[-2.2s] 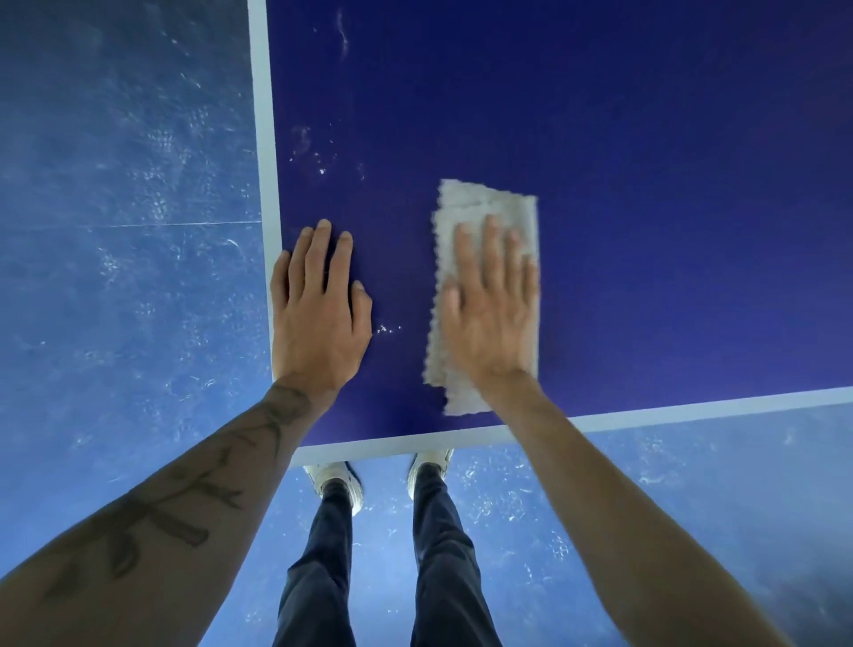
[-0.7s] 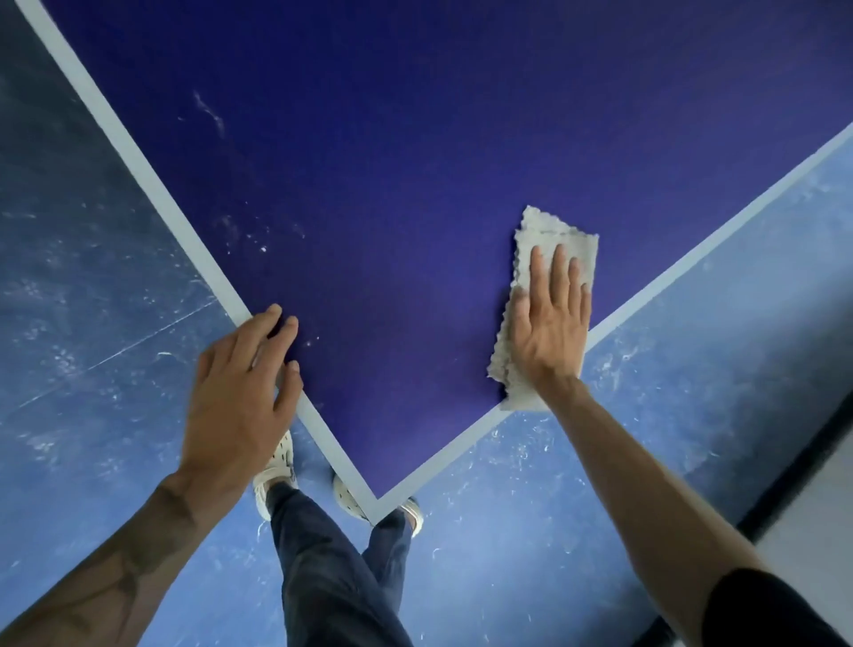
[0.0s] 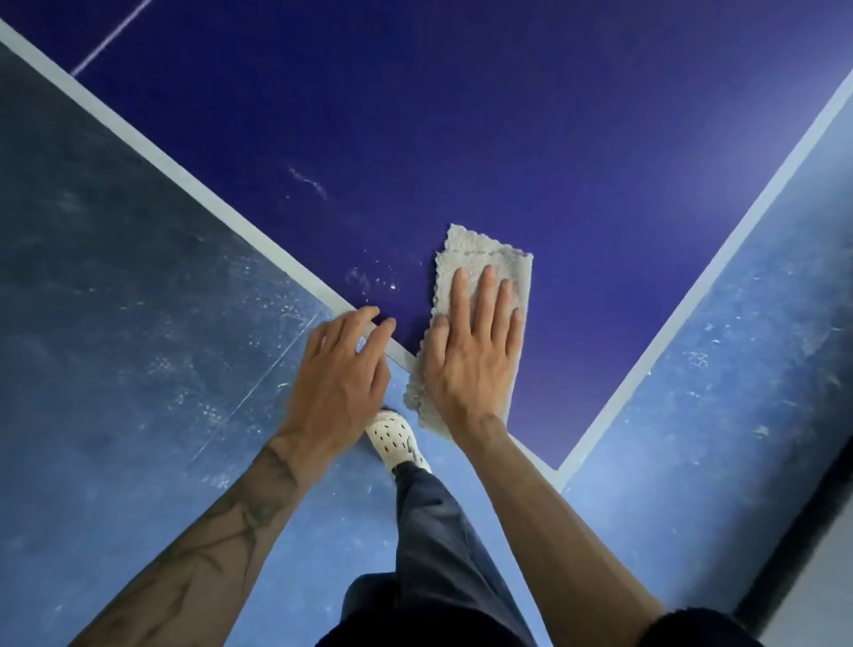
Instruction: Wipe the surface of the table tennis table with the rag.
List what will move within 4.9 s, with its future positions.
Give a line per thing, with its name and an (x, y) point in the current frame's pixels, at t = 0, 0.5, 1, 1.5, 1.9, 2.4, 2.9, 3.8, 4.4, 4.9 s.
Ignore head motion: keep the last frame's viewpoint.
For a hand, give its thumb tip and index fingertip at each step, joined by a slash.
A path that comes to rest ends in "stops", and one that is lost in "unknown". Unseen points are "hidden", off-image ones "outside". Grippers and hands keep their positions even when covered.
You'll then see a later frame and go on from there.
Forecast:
light gray rag with scalloped edges: (471, 330) (407, 283) (330, 219) (323, 210) (188, 87) (90, 3) outside outside outside outside
left hand: (374, 351)/(380, 321) (247, 251)/(245, 217) (179, 203)/(199, 173) (155, 162)/(186, 155) (63, 41)/(95, 38) outside outside outside outside outside
right hand: (449, 322)/(472, 276) (386, 269)/(415, 223) (310, 196)/(352, 157) (310, 184)/(357, 157) (176, 65)/(228, 38) outside outside outside outside outside

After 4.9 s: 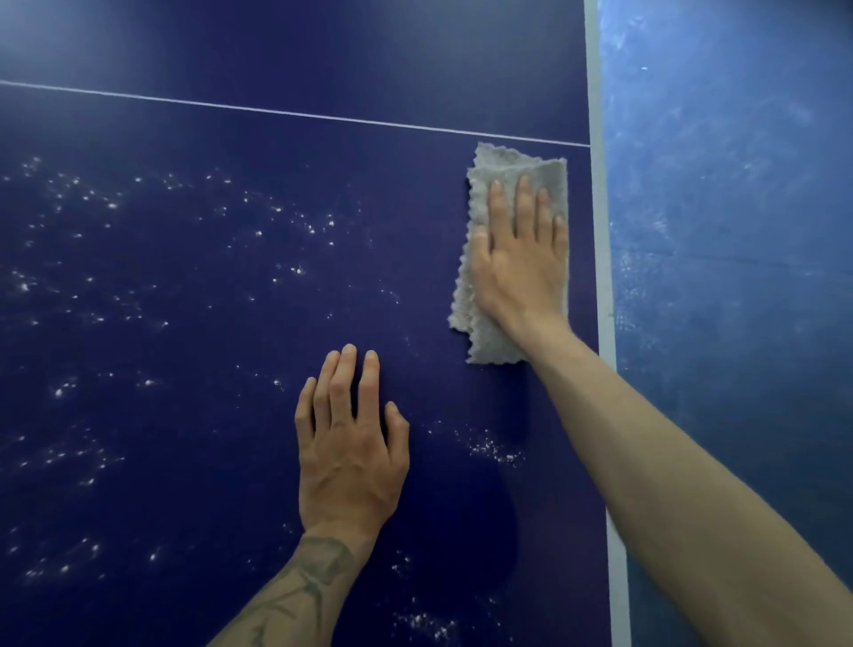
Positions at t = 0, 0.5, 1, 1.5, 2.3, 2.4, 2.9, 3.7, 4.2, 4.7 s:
light gray rag with scalloped edges: (513, 253) (515, 265) (488, 296) (482, 355) (528, 342) (473, 343) (469, 381) (541, 420) (526, 429) (530, 458)
left hand: (380, 404)/(358, 358) (380, 404)/(358, 357) (380, 404)/(358, 355) (380, 402)/(356, 356) (353, 439)/(331, 387) (352, 440)/(330, 386) (356, 441)/(332, 389) (356, 443)/(334, 391) (355, 444)/(334, 392) (351, 452)/(333, 398)
right hand: (483, 226)/(503, 177) (485, 236)/(509, 186) (455, 269)/(474, 213) (448, 332)/(458, 271) (502, 319)/(528, 265) (442, 320)/(464, 262) (439, 358)/(460, 299) (518, 392)/(542, 336) (500, 400)/(527, 342) (502, 426)/(531, 367)

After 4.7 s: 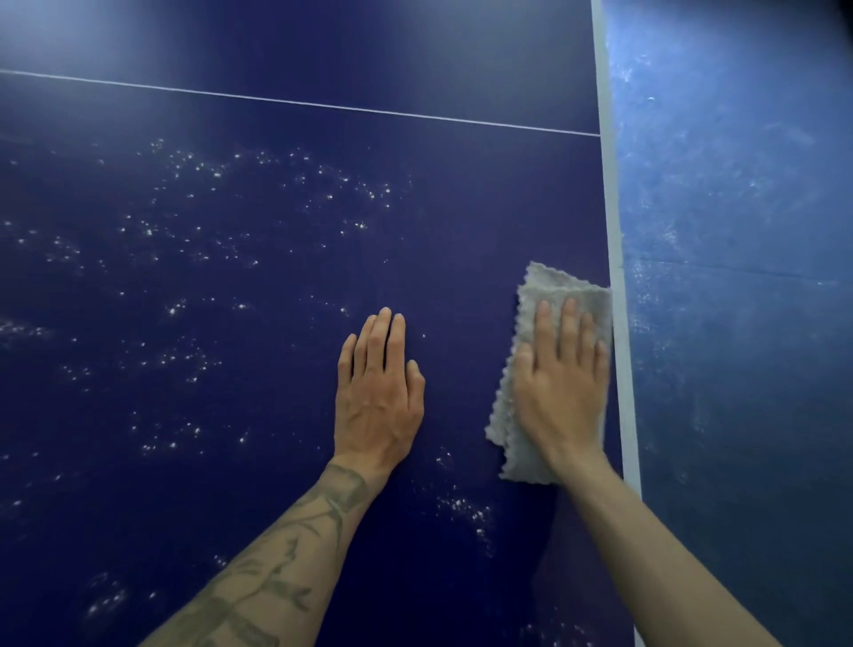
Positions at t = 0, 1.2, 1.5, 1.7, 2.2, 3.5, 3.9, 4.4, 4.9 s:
light gray rag with scalloped edges: (553, 374) (526, 444) (489, 392) (532, 450) (555, 486) (466, 581) (514, 528) (532, 586) (506, 633)
left hand: (403, 362)/(389, 321) (377, 429)/(363, 382) (376, 429)/(362, 382) (378, 429)/(364, 381) (377, 429)/(362, 382) (361, 535)/(346, 478) stops
right hand: (529, 345)/(553, 299) (493, 424)/(492, 368) (464, 370)/(480, 315) (499, 430)/(501, 373) (526, 458)/(537, 402) (429, 560)/(431, 492) (483, 499)/(501, 439) (497, 562)/(513, 495) (474, 606)/(495, 538)

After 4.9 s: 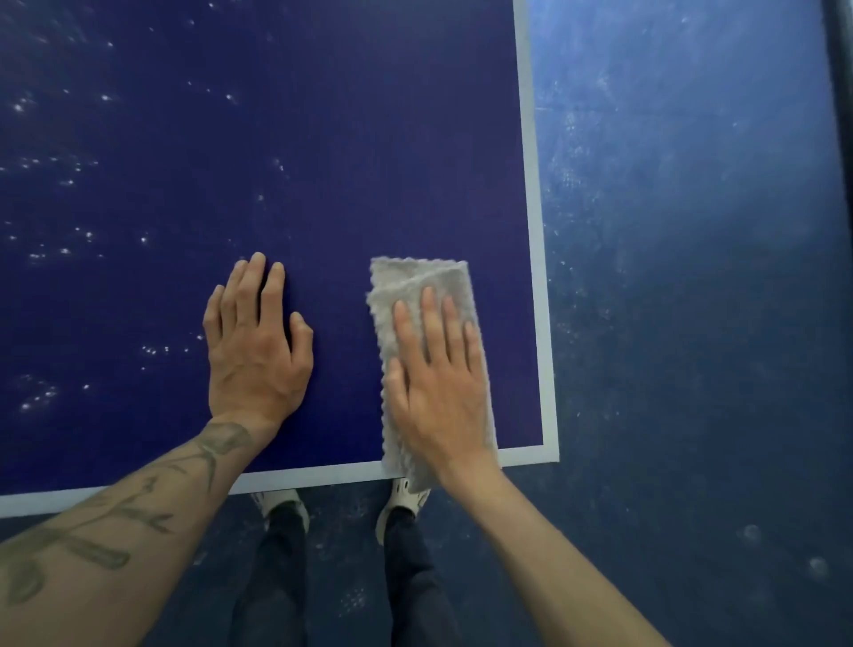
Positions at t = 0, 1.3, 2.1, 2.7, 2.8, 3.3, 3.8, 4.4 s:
light gray rag with scalloped edges: (432, 370) (292, 363) (184, 356) (279, 273) (280, 220) (281, 182) (269, 127) (216, 91)
left hand: (291, 312)/(266, 265) (57, 292)/(43, 238) (53, 293)/(45, 236) (50, 284)/(44, 232) (45, 270)/(32, 215) (68, 148)/(49, 99) stops
right hand: (403, 356)/(416, 298) (272, 337)/(306, 286) (154, 339)/(163, 278) (248, 251)/(272, 196) (253, 194)/(287, 144) (256, 159)/(285, 105) (242, 103)/(274, 55) (178, 65)/(203, 11)

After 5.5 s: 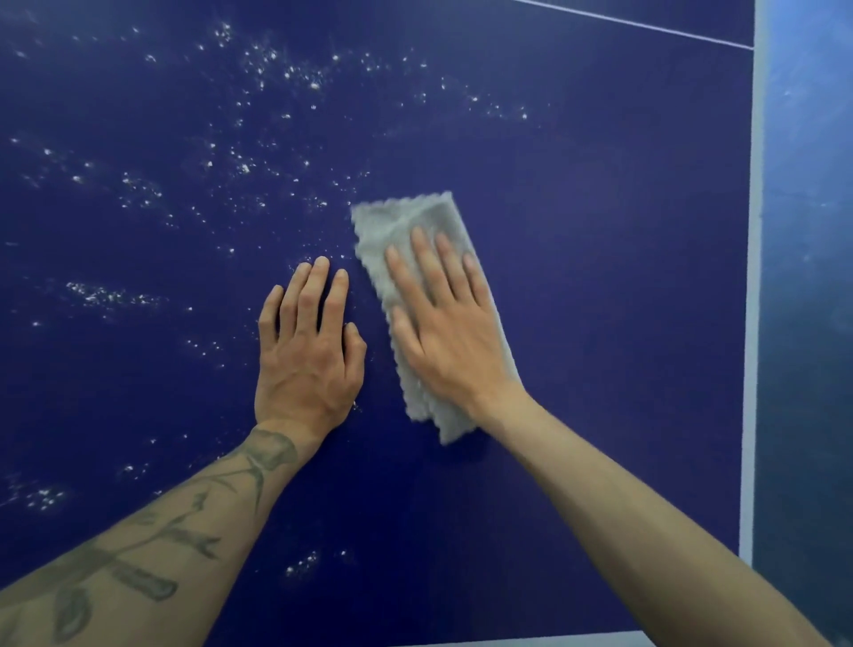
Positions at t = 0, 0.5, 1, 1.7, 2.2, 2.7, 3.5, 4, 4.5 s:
light gray rag with scalloped edges: (435, 313) (446, 283) (447, 208) (485, 152) (484, 188) (463, 233) (301, 162) (302, 227) (318, 274)
left hand: (343, 320)/(329, 269) (318, 239)/(296, 188) (317, 243)/(297, 192) (317, 242)/(296, 193) (316, 243)/(296, 193) (237, 247)/(223, 188) (199, 241)/(184, 184) stops
right hand: (403, 303)/(400, 244) (414, 266)/(416, 207) (415, 185)/(419, 125) (454, 124)/(469, 69) (457, 160)/(479, 107) (438, 200)/(472, 152) (261, 144)/(259, 81) (268, 216)/(258, 156) (287, 264)/(279, 200)

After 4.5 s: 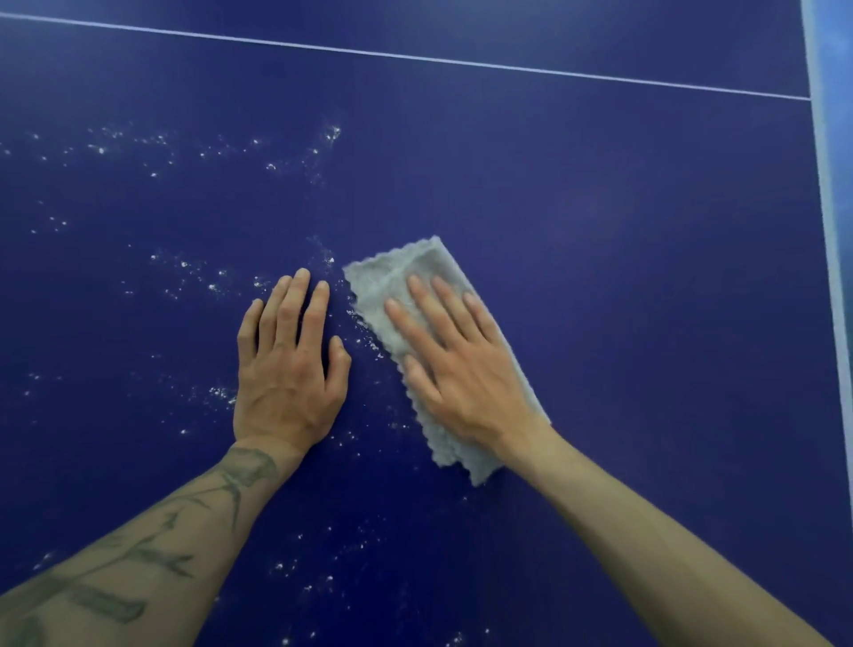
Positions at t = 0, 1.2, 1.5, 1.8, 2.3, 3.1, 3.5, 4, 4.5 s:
light gray rag with scalloped edges: (445, 358) (537, 371) (450, 442) (495, 373) (484, 396) (523, 546) (458, 599) (473, 602) (461, 639)
left hand: (328, 335)/(309, 282) (312, 381)/(294, 327) (305, 435)/(286, 380) (305, 435)/(286, 379) (304, 437)/(286, 381) (316, 526)/(299, 471) (317, 535)/(299, 479) stops
right hand: (413, 350)/(403, 291) (513, 348)/(534, 293) (420, 429)/(415, 369) (468, 347)/(495, 292) (453, 374)/(472, 317) (490, 526)/(491, 465) (422, 591)/(411, 531) (440, 594)/(433, 532) (428, 623)/(427, 565)

